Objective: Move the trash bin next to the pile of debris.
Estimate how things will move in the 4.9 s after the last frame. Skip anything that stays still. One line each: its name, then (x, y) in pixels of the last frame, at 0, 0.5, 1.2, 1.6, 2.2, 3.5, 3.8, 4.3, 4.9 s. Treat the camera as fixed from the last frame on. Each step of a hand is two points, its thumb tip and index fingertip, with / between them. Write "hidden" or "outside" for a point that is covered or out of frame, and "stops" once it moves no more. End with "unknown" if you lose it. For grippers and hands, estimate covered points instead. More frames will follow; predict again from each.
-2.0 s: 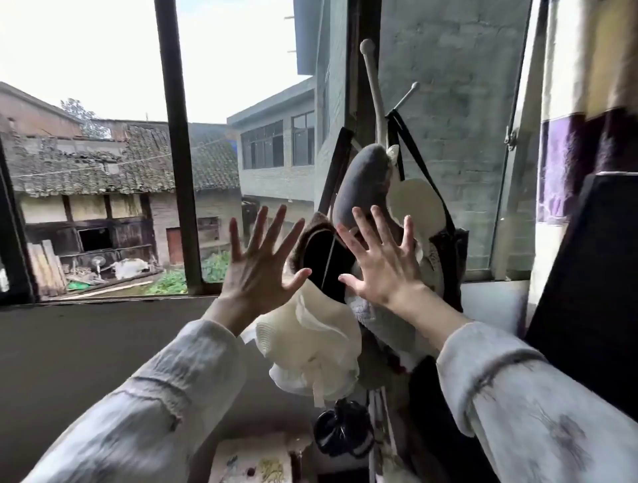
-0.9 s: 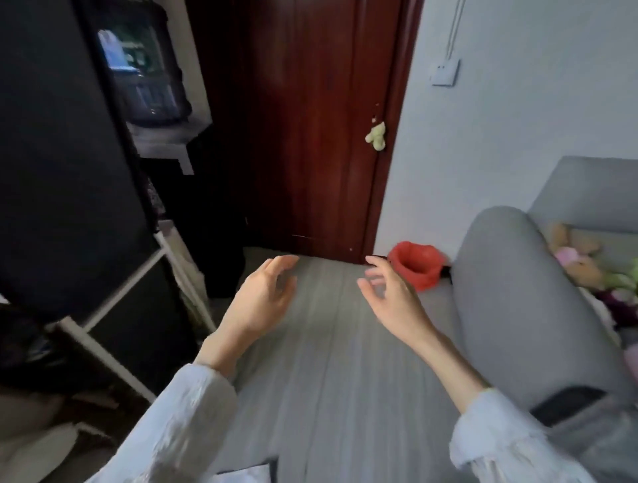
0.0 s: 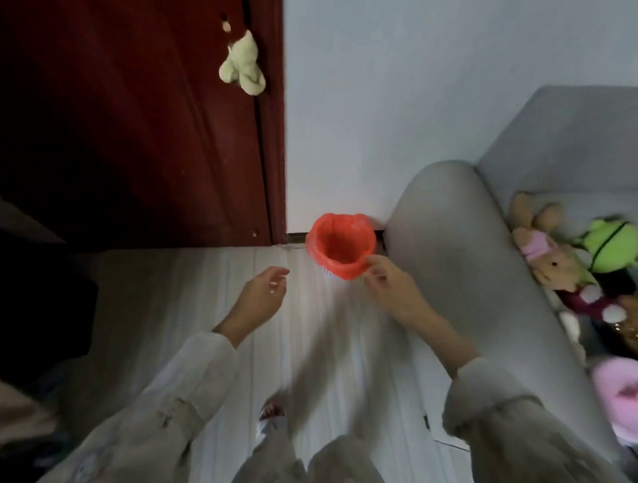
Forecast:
trash bin with red liner: (341, 245) (341, 245) (341, 243) (339, 250) (317, 239) outside hidden hidden hidden
left hand: (283, 279)/(289, 271) (327, 218)/(330, 215) (320, 242)/(316, 237) (315, 245)/(317, 246) (275, 239)/(278, 238) unknown
right hand: (364, 273)/(363, 258) (387, 215)/(380, 214) (369, 234)/(367, 233) (368, 238)/(364, 240) (353, 203)/(350, 210) outside unknown

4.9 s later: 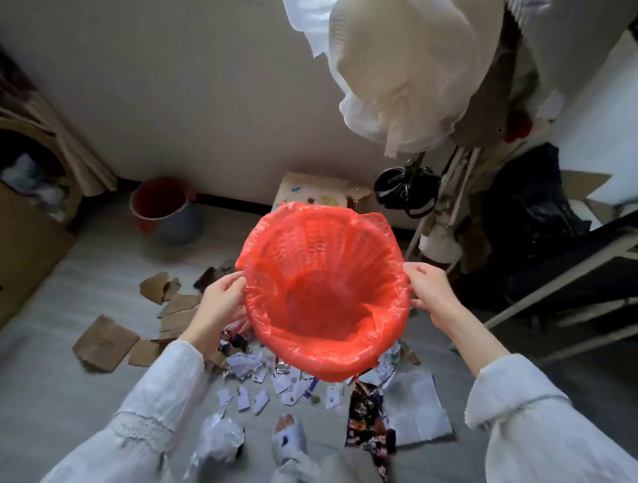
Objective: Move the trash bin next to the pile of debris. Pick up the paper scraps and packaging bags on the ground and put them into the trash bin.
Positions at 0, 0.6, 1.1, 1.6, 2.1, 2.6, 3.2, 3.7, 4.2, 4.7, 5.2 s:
trash bin with red liner: (325, 289) (373, 320) (381, 298) (370, 307) (368, 313) (364, 322) stops
left hand: (246, 275)/(259, 272) (330, 311)/(333, 300) (348, 296)/(351, 281) (343, 292)/(345, 283) (339, 305)/(341, 294) (321, 361)/(325, 356) (305, 386)/(314, 368) (304, 379)/(315, 364) (308, 388)/(315, 373) (314, 378)/(318, 361) (314, 374)/(318, 366)
right hand: (399, 264)/(398, 277) (422, 316)/(421, 308) (416, 312)/(420, 302) (403, 313)/(407, 305) (402, 324)/(408, 317) (353, 367)/(353, 361) (335, 410)/(335, 391) (338, 403)/(337, 388) (338, 405)/(337, 391) (339, 388)/(339, 380) (338, 387)/(340, 382)

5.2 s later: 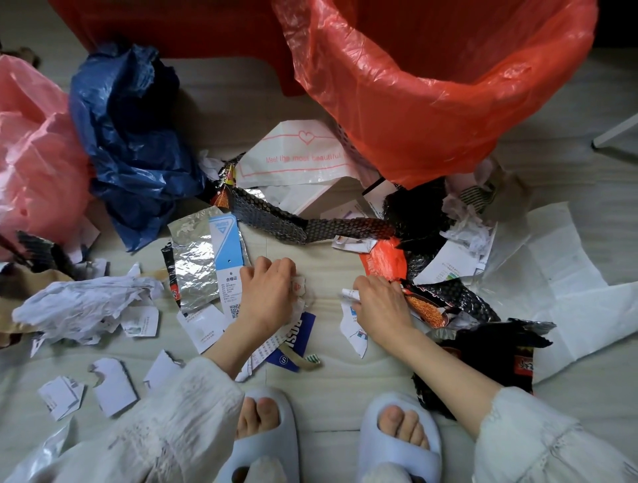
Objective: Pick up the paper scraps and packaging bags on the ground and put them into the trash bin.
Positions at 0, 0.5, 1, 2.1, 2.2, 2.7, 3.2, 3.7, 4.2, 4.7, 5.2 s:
small clear plastic wrapper: (299, 289) (294, 271) (409, 2) hidden hidden hidden hidden hidden hidden hidden hidden
white paper tag with blue logo: (352, 321) (356, 288) (507, 45) hidden hidden hidden hidden hidden hidden hidden hidden
white printed paper tags: (265, 351) (265, 351) (265, 351) (265, 351) (265, 351) (265, 351) (252, 316) (269, 322) (272, 325) outside hidden
blue BOSIE tag: (294, 342) (294, 342) (294, 342) (294, 342) (294, 342) (294, 342) (294, 344) (320, 331) (320, 322) (537, 8) hidden
left hand: (288, 284)/(292, 264) (298, 267)/(294, 260) outside/(381, 18) (268, 306)/(277, 278) (259, 333)/(269, 292) (251, 367)/(259, 309) (259, 351)/(252, 303) (257, 339)/(268, 309) (254, 322)/(267, 306) (325, 69)/(354, 2) (368, 101)/(402, 27)
right hand: (353, 297)/(356, 284) (364, 268)/(368, 254) (564, 40)/(546, 34) (320, 303)/(312, 283) (303, 327)/(301, 304) (298, 390)/(300, 330) (310, 332)/(315, 301) (335, 308)/(343, 312) (343, 295)/(348, 311) (540, 29)/(536, 56) (545, 63)/(517, 67)

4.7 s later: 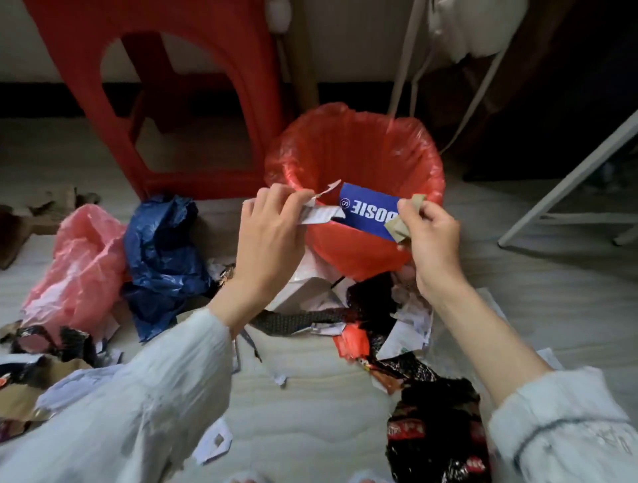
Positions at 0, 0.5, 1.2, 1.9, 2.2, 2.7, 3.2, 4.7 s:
long black bubble wrap strip: (294, 322) (294, 322) (284, 323) (279, 299) (290, 218) (369, 142) hidden hidden
black bubble wrap piece: (372, 299) (372, 299) (369, 289) (365, 285) (392, 213) (393, 160) (377, 196) (377, 196)
black and red foil snack bag: (436, 433) (436, 433) (436, 433) (436, 433) (436, 433) hidden hidden (395, 338)
left hand: (291, 223)/(304, 194) (321, 231)/(335, 195) (231, 361)/(261, 312) (263, 303)/(267, 293) (272, 234)/(274, 218) (333, 167)/(343, 155) (355, 217)/(365, 207) (330, 309)/(357, 314)
right hand: (397, 202)/(397, 214) (410, 213)/(399, 213) (348, 312)/(369, 278) (381, 284)/(365, 268) (421, 207)/(413, 192) (401, 159)/(395, 161) (419, 203)/(403, 205) (457, 351)/(444, 290)

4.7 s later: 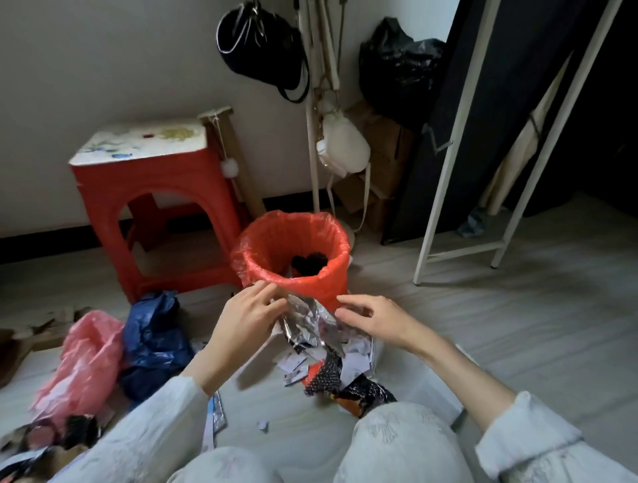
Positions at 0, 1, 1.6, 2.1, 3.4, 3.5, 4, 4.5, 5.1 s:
black and red foil snack bag: (311, 324) (306, 295) (276, 268) (289, 274) (290, 265) (290, 265) (290, 265) (290, 265) hidden
tapered black bubble wrap scrap: (327, 374) (327, 374) (327, 374) (327, 374) (327, 374) (327, 374) (327, 374) (303, 358) (285, 251)
crumpled white paper scraps: (356, 359) (356, 359) (356, 359) (356, 359) (356, 359) (356, 359) (348, 365) (345, 365) (332, 257)
left hand: (273, 315)/(287, 313) (274, 273)/(271, 225) (279, 255)/(272, 267) (262, 263)/(267, 266) (272, 299)/(283, 282) (279, 320)/(289, 303) (312, 381)/(319, 356) (307, 377)/(312, 375) (286, 268)/(286, 267)
right hand: (331, 311)/(333, 292) (316, 267)/(307, 265) (283, 289)/(277, 253) (298, 268)/(303, 250) (321, 257)/(311, 256) (342, 284)/(334, 283) (348, 364)/(343, 335) (360, 366)/(357, 360) (341, 258)/(339, 256)

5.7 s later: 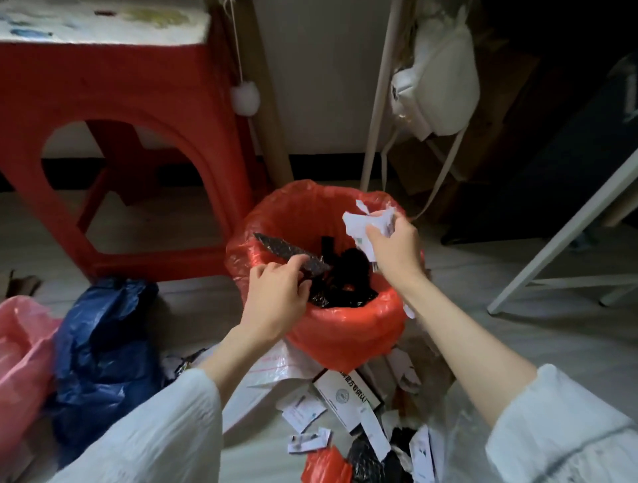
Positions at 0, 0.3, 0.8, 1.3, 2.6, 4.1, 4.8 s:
tapered black bubble wrap scrap: (289, 253) (280, 263) (280, 264) (268, 269) (282, 275) (282, 275) hidden
crumpled white paper scraps: (369, 227) (337, 275) (337, 275) (337, 275) (337, 275) (337, 275) hidden
clear plastic bag: (464, 428) (464, 428) (464, 428) (464, 428) (572, 283) (380, 247) (327, 292)
left hand: (307, 273)/(309, 252) (310, 282)/(300, 310) (318, 285)/(307, 312) (301, 288)/(295, 312) (560, 335)/(472, 309) (273, 327)/(290, 302) (308, 308)/(295, 303)
right hand: (371, 227)/(370, 228) (362, 251)/(365, 223) (388, 246)/(384, 235) (370, 287)/(356, 271) (587, 345)/(570, 315) (402, 242)/(394, 232) (337, 284)/(333, 282)

